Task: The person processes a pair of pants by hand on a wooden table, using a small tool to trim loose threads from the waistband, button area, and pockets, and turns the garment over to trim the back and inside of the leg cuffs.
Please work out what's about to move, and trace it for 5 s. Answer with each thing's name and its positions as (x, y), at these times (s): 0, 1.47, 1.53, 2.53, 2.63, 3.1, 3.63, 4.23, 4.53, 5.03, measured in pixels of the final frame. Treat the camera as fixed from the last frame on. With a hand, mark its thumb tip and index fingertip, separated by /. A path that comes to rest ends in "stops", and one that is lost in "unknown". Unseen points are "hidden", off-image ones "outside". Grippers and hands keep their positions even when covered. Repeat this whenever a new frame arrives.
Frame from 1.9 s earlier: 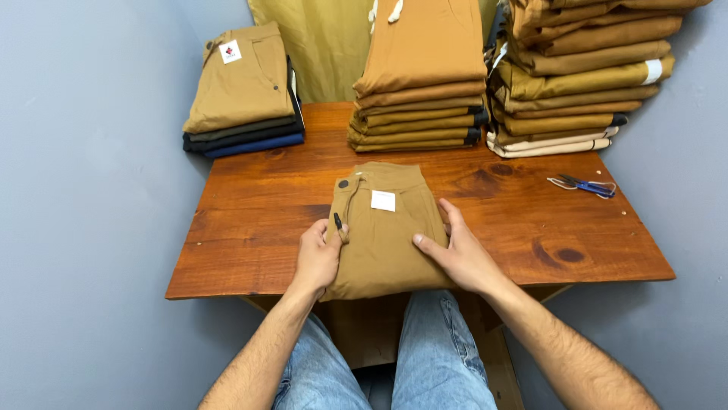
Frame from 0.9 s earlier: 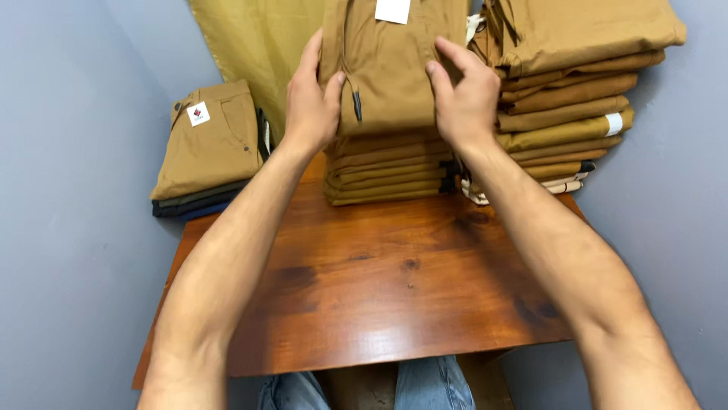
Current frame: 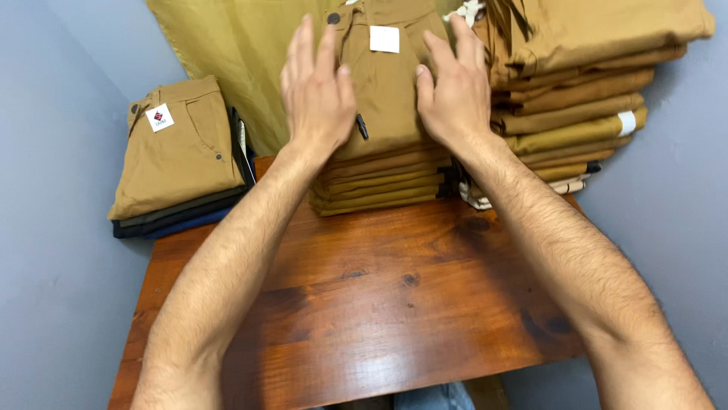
folded khaki pants with dark button: (384, 74) (400, 233) stops
left hand: (344, 74)/(329, 29) (347, 379)/(336, 327) (338, 380)/(325, 329) unknown
right hand: (424, 73)/(428, 39) (501, 344)/(503, 305) (507, 348)/(512, 310) outside outside outside outside outside outside outside

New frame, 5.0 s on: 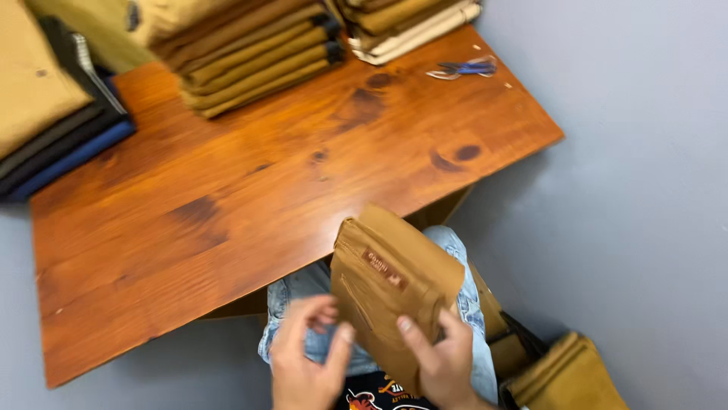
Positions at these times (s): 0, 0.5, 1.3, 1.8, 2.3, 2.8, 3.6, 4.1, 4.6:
brown pants with white drawstring: (392, 287) (299, 347) outside outside (231, 276) (240, 245) (246, 245) (222, 213) (228, 217)
blue thread snips: (466, 68) (466, 68) (466, 68) (466, 68) (466, 68) (466, 68) (368, 71) (274, 119) (276, 137)
left hand: (346, 327)/(335, 301) (306, 365)/(313, 340) outside outside (136, 245)/(129, 225) (245, 225)/(236, 193) (237, 191)/(246, 194) (234, 177)/(242, 183) (253, 189)/(257, 187)
right hand: (402, 327)/(406, 317) (343, 371)/(340, 345) (350, 306)/(367, 297) (355, 198)/(345, 199) (361, 127)/(362, 121) (426, 105)/(430, 84) (368, 77)/(352, 80) (258, 117)/(257, 144) (252, 141)/(248, 152)

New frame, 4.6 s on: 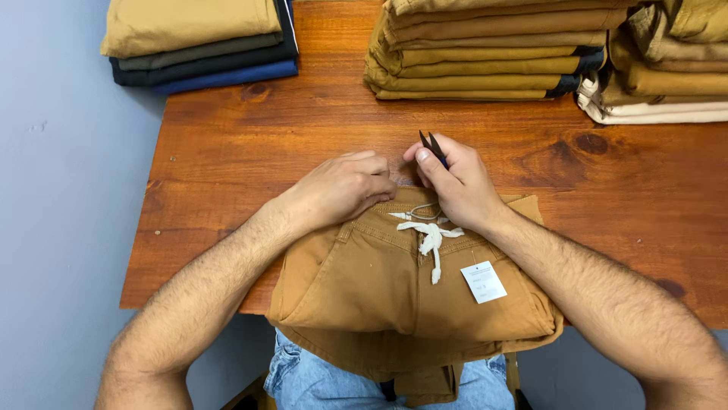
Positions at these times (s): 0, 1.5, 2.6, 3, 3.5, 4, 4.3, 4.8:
blue thread snips: (436, 154) (404, 201) (400, 198) (400, 196) (434, 190) (419, 189) (415, 184) (400, 203)
left hand: (387, 201)/(391, 199) (382, 192)/(377, 214) (380, 191)/(380, 210) (379, 192)/(382, 209) (371, 234)/(397, 191) (369, 209)/(377, 198) (369, 212)/(368, 213) (365, 198)/(362, 199)
right hand: (419, 155)/(406, 163) (404, 219)/(404, 192) (409, 207)/(412, 203) (409, 206)/(412, 200) (405, 196)/(413, 190) (405, 202)/(408, 192) (421, 200)/(413, 185) (403, 221)/(397, 200)

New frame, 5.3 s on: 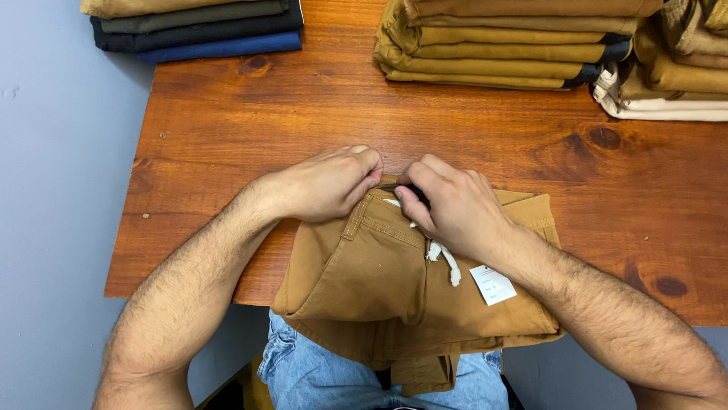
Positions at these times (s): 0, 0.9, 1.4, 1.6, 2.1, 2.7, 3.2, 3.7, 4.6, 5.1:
blue thread snips: (400, 189) (387, 193) (427, 181) (422, 214) (413, 214) (409, 202) (396, 206) (386, 209) (358, 229) (356, 230)
left hand: (373, 185)/(369, 186) (370, 179)/(369, 183) (339, 111)/(341, 124) (341, 145)/(375, 131) (365, 237)/(341, 221) (349, 223)/(356, 200) (346, 219)/(354, 205) (350, 221)/(350, 221) (349, 225)/(349, 232) (350, 225)/(350, 233)
right hand: (404, 197)/(407, 192) (395, 201)/(400, 195) (401, 202)/(409, 182) (394, 242)/(402, 216) (403, 235)/(403, 219) (388, 233)/(417, 220) (373, 220)/(408, 222) (367, 224)/(398, 216) (359, 242)/(376, 225) (356, 243)/(377, 229)

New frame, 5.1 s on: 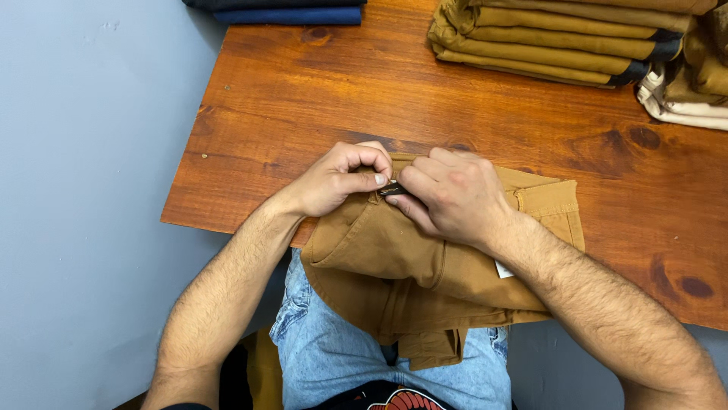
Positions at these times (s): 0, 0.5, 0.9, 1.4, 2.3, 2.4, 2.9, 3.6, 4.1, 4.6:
blue thread snips: (394, 189) (392, 188) (394, 188) (506, 131) (523, 228) (526, 227) (530, 223) (532, 220) (541, 193) (523, 203)
left hand: (388, 186)/(386, 194) (388, 187)/(386, 193) (389, 185)/(386, 190) (374, 178)/(382, 162) (434, 181)/(435, 174) (473, 203)/(472, 192) (494, 195)/(497, 195) (483, 199)/(484, 200) (494, 196)/(502, 195) (486, 198)/(489, 199)
right hand: (393, 199)/(413, 192) (398, 197)/(417, 196) (400, 196)/(419, 194) (469, 144)/(478, 139) (507, 239)/(518, 228) (509, 238)/(519, 229) (517, 230)/(524, 220) (520, 225)/(524, 216) (529, 206)/(523, 201) (510, 216)/(511, 213)

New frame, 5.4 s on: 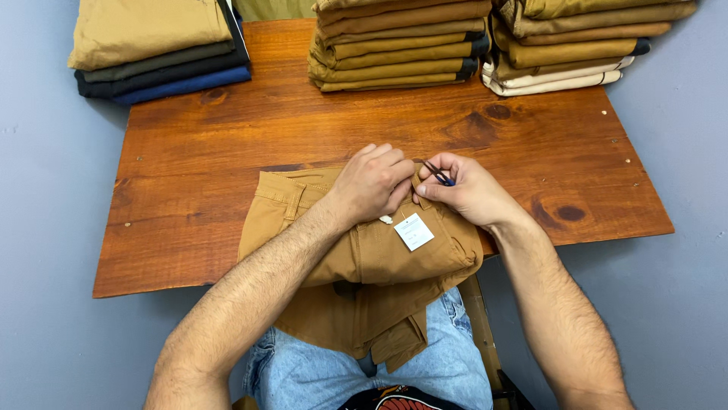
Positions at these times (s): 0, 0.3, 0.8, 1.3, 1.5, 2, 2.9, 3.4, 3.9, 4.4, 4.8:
blue thread snips: (439, 174) (441, 178) (458, 176) (461, 176) (456, 179) (459, 182) (451, 195) (454, 192) (447, 199) stops
left hand: (412, 184)/(405, 185) (413, 186)/(401, 188) (410, 204)/(421, 199) (413, 203)/(422, 203) (414, 204)/(422, 201) (412, 188)/(422, 181) (413, 186)/(416, 184) (415, 191)/(419, 190) (413, 196)/(418, 201) (418, 206)/(417, 199) (419, 204)/(421, 196)
right hand: (416, 199)/(417, 185) (417, 205)/(428, 182) (423, 196)/(437, 184) (425, 193)/(439, 183) (425, 193)/(437, 183) (426, 197)/(433, 185) (420, 198)/(429, 187) (415, 202)/(428, 163) (421, 209)/(426, 190) stops

